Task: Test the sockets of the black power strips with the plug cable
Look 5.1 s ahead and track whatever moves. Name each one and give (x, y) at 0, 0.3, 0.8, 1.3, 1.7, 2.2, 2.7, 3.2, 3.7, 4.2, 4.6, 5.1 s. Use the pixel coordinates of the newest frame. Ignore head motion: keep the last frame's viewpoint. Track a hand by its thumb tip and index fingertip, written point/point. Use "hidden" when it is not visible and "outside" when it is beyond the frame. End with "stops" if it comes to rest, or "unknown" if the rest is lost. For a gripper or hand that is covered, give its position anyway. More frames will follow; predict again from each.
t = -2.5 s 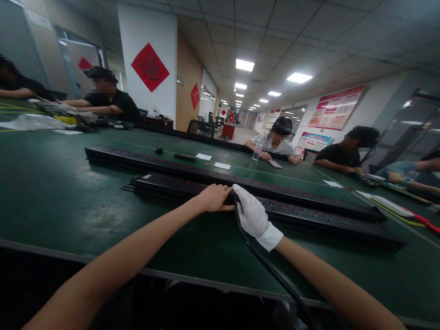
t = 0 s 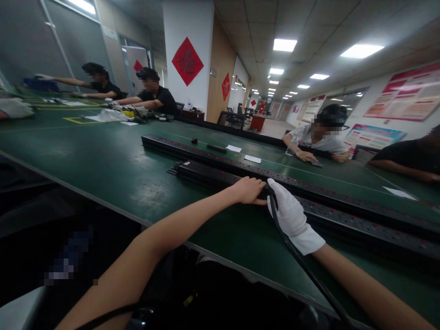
black plug with cable: (270, 191) (269, 191) (270, 190) (270, 190) (270, 191) (271, 191) (270, 191) (271, 188) (270, 182) (259, 173) (254, 173) (257, 174)
left hand: (270, 202)/(266, 186) (269, 203)/(265, 187) (270, 203)/(265, 188) (270, 203)/(265, 188) (270, 203)/(265, 187) (270, 203)/(265, 187) (270, 203)/(264, 188) (268, 199)/(264, 183) (259, 199)/(254, 184) (258, 197)/(248, 185) stops
right hand: (272, 198)/(271, 179) (273, 198)/(271, 180) (273, 199)/(272, 180) (274, 199)/(272, 180) (274, 198)/(271, 180) (274, 198)/(272, 181) (274, 198)/(271, 180) (270, 190)/(267, 178) (270, 183)/(268, 175) (256, 174)/(253, 170) stops

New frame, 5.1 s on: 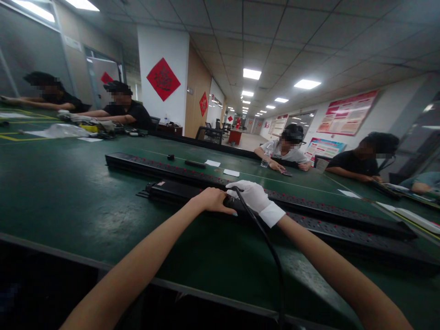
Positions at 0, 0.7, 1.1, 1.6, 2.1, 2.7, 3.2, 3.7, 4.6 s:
black plug with cable: (234, 190) (232, 195) (229, 201) stops
right hand: (231, 191)/(229, 186) (233, 198)/(229, 187) (234, 202)/(227, 190) (234, 210)/(232, 190) (235, 211)/(233, 191) stops

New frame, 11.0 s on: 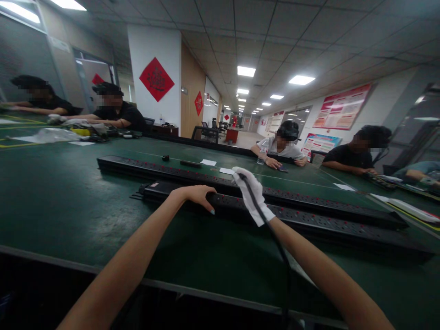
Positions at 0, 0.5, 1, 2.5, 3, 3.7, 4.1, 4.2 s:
black plug with cable: (241, 177) (214, 185) (212, 189) (204, 195) stops
left hand: (212, 211)/(218, 195) (203, 204)/(212, 193) stops
right hand: (236, 179)/(233, 171) (210, 185)/(208, 182) (210, 192)/(206, 185) (209, 194)/(206, 184) (209, 195)/(204, 187) (210, 199)/(206, 186) stops

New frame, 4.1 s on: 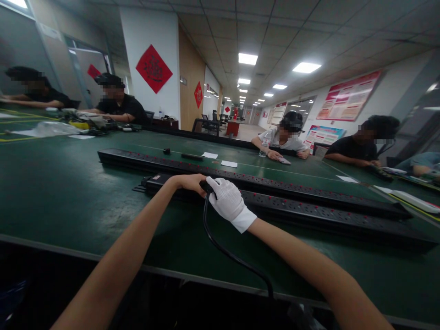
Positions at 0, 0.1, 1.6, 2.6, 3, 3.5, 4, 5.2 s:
left hand: (204, 197)/(216, 188) (204, 197)/(216, 188) (204, 197)/(216, 188) (206, 191)/(217, 183) (207, 185)/(215, 184) stops

